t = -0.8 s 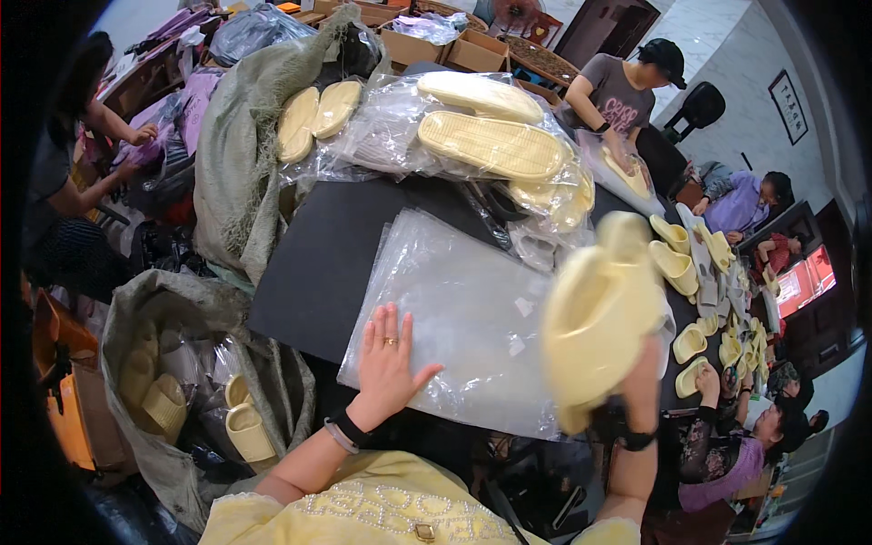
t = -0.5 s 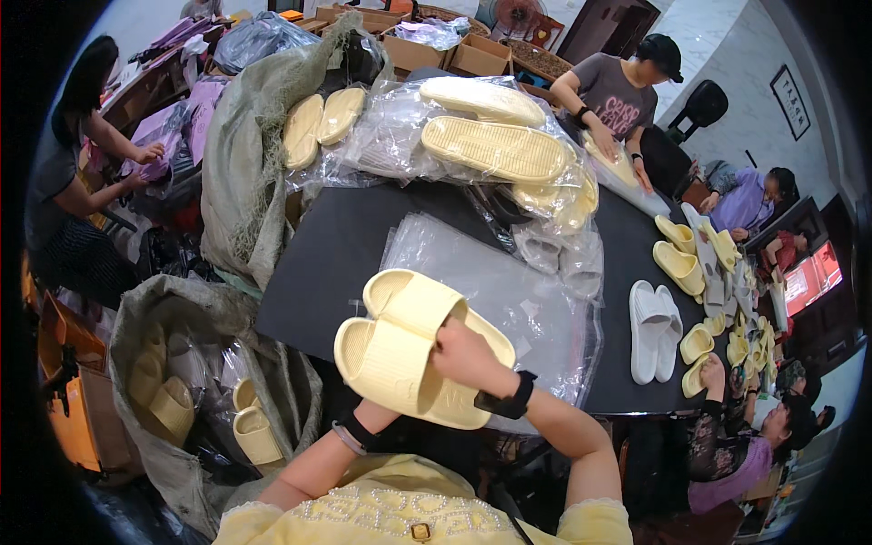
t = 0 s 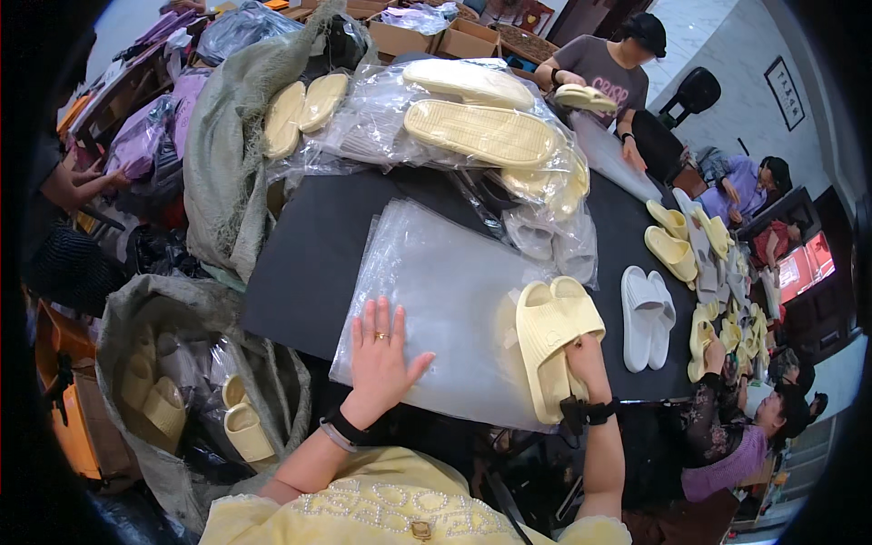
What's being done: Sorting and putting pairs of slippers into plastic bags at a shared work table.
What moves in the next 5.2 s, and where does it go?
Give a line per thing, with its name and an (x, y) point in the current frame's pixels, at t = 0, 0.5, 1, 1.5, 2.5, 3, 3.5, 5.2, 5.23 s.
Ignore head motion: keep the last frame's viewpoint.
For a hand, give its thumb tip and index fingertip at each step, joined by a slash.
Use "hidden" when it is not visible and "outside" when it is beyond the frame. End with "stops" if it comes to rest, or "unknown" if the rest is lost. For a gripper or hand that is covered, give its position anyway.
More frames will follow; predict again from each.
pair of yellow slippers: (559, 343) (653, 319) (646, 325) stops
ribbed yellow slippers in a clear plastic bag: (477, 113) (477, 113) (477, 113) (474, 114) (580, 305) (480, 316) (485, 316) (475, 320) (475, 320)
right hand: (563, 338)/(564, 329) (616, 304)/(626, 295) (583, 230)/(569, 215) (532, 152)/(517, 162) (549, 357)/(558, 337) (575, 351)/(572, 345) (562, 361)/(579, 313) (577, 375)/(602, 352) (577, 380)/(599, 361)

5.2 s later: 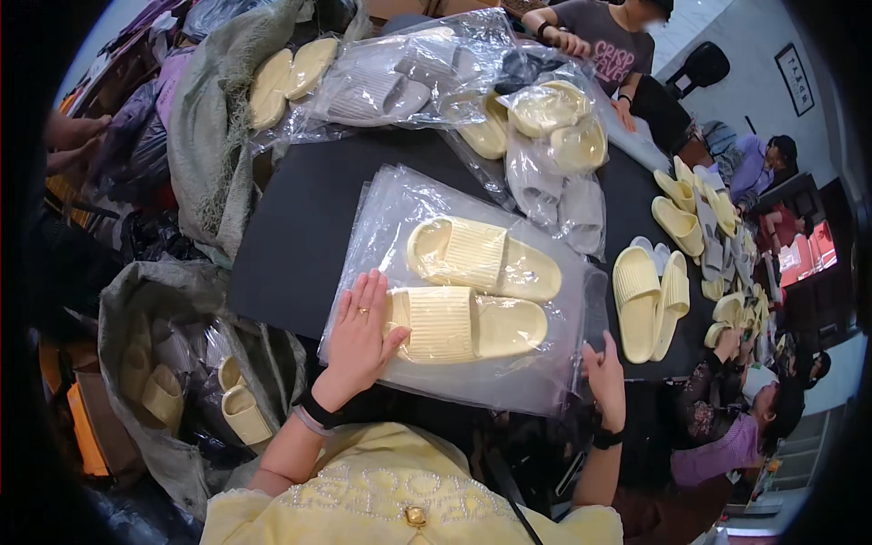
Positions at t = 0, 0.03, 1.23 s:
ribbed yellow slippers in a clear plastic bag: (474, 292) (474, 291) (443, 279)
right hand: (580, 350)/(606, 327) (580, 355)/(603, 335) (467, 294)/(456, 271)

